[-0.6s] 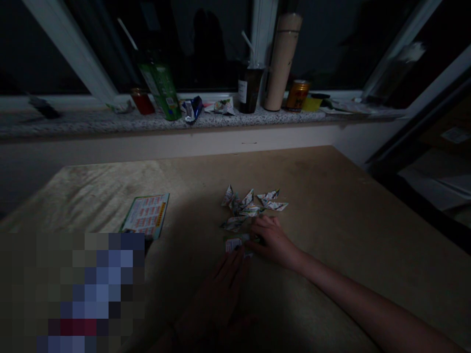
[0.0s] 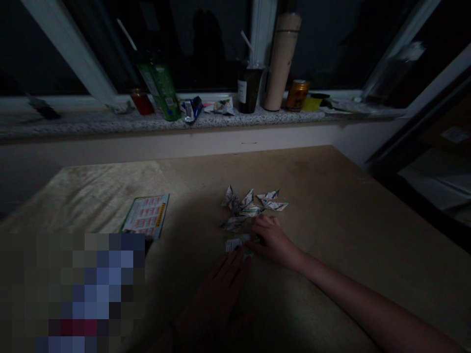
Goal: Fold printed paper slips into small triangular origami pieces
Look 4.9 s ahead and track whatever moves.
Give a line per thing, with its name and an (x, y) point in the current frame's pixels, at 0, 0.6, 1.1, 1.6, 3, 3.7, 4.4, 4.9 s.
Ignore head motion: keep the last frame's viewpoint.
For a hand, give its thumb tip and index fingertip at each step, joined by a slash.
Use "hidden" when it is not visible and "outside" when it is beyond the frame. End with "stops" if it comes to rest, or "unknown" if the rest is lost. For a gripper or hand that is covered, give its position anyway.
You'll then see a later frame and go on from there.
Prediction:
left hand: (250, 314)/(253, 261) (252, 315)/(251, 262) (253, 318)/(251, 262) stops
right hand: (247, 244)/(254, 243) (259, 276)/(244, 256) (258, 291)/(245, 257) (260, 293)/(246, 257) (263, 272)/(253, 251) (266, 266)/(255, 248) (267, 262)/(259, 243) (265, 259)/(260, 242)

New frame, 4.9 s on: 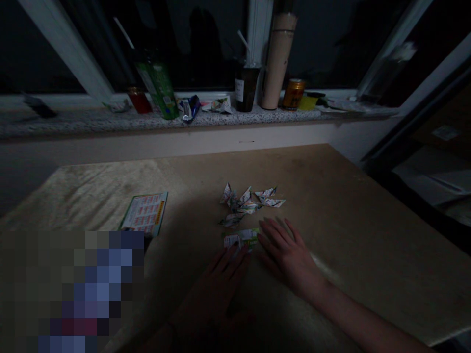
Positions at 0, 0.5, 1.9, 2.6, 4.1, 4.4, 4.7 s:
printed green and white paper slip: (242, 240) (241, 240) (251, 261) (253, 256) (251, 258) (248, 258) (243, 260)
left hand: (253, 313)/(252, 258) (252, 310)/(252, 258) (231, 280)/(246, 261) (246, 286)/(255, 251) (252, 301)/(253, 250) (255, 300)/(252, 251) (250, 296)/(247, 247)
right hand: (262, 254)/(257, 238) (263, 252)/(256, 238) (265, 250)/(277, 264) (261, 249)/(264, 251) (265, 270)/(255, 258) (261, 281)/(245, 260) (258, 284)/(241, 261)

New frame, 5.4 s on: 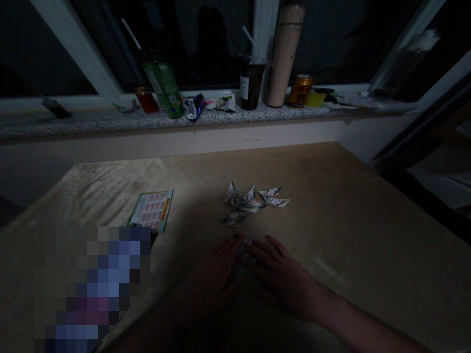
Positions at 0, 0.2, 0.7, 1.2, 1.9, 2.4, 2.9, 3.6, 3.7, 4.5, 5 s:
left hand: (240, 277)/(245, 243) (239, 275)/(245, 243) (242, 280)/(245, 243) (235, 266)/(244, 241) (249, 318)/(244, 265) (245, 318)/(245, 267) (250, 328)/(248, 268) (247, 315)/(247, 260) (247, 312)/(246, 260) (247, 315)/(246, 259) (246, 311)/(246, 259)
right hand: (254, 296)/(240, 262) (254, 295)/(240, 262) (254, 292)/(238, 262) (254, 292)/(237, 260) (253, 293)/(238, 260) (254, 291)/(244, 251) (254, 296)/(245, 251) (259, 287)/(248, 251) (260, 287)/(248, 253) (261, 290)/(252, 273) (263, 292)/(248, 258)

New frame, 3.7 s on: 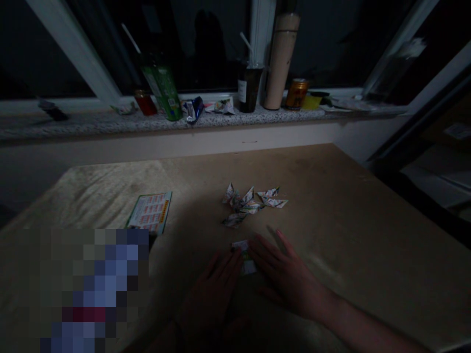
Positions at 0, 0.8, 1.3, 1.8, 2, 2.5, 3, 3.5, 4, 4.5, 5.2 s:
printed green and white paper slip: (244, 257) (246, 257) (244, 256) (245, 257) (244, 257) (244, 258) (244, 257) (245, 245) (249, 244) (261, 246) (255, 244)
left hand: (247, 314)/(246, 261) (247, 316)/(246, 260) (246, 312)/(246, 260) (246, 310)/(244, 260) (245, 310)/(244, 259) (244, 309)/(245, 260) (246, 311)/(246, 260) (243, 298)/(247, 255) (247, 299)/(255, 262) (273, 315)/(281, 280) (246, 266)/(256, 247)
right hand: (260, 287)/(247, 254) (261, 291)/(252, 274) (263, 293)/(248, 259) (251, 282)/(242, 254) (251, 277)/(241, 250) (254, 272)/(243, 248) (255, 265)/(246, 243) (263, 253)/(247, 239) (262, 249)/(252, 239) (266, 234)/(261, 216) (264, 238)/(254, 234)

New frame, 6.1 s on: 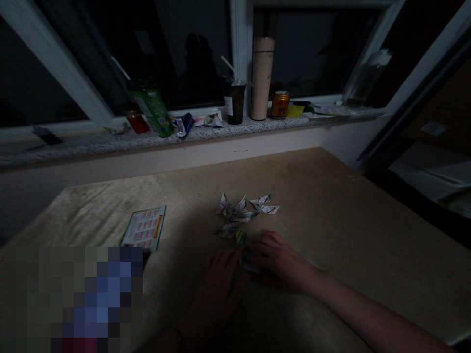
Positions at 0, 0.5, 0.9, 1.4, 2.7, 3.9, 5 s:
left hand: (243, 273)/(247, 251) (245, 282)/(249, 254) (248, 301)/(251, 260) (249, 308)/(254, 263) (247, 305)/(252, 256) (248, 308)/(257, 262) (250, 308)/(255, 261)
right hand: (253, 281)/(244, 265) (260, 269)/(244, 260) (267, 269)/(251, 254) (271, 269)/(253, 254) (254, 249)/(250, 243) (253, 243)/(258, 240) (249, 241)/(255, 235)

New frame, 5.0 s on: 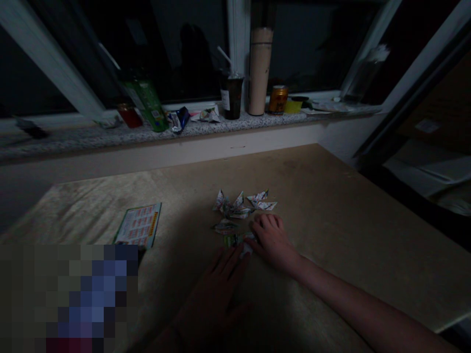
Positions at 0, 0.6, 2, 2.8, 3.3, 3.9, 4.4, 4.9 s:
left hand: (246, 303)/(252, 257) (247, 305)/(251, 257) (247, 322)/(250, 262) stops
right hand: (246, 237)/(251, 231) (245, 237)/(251, 231) (262, 283)/(247, 258) (262, 288)/(246, 263) (266, 284)/(249, 258) (267, 271)/(253, 252) (268, 266)/(255, 246) (267, 266)/(255, 245)

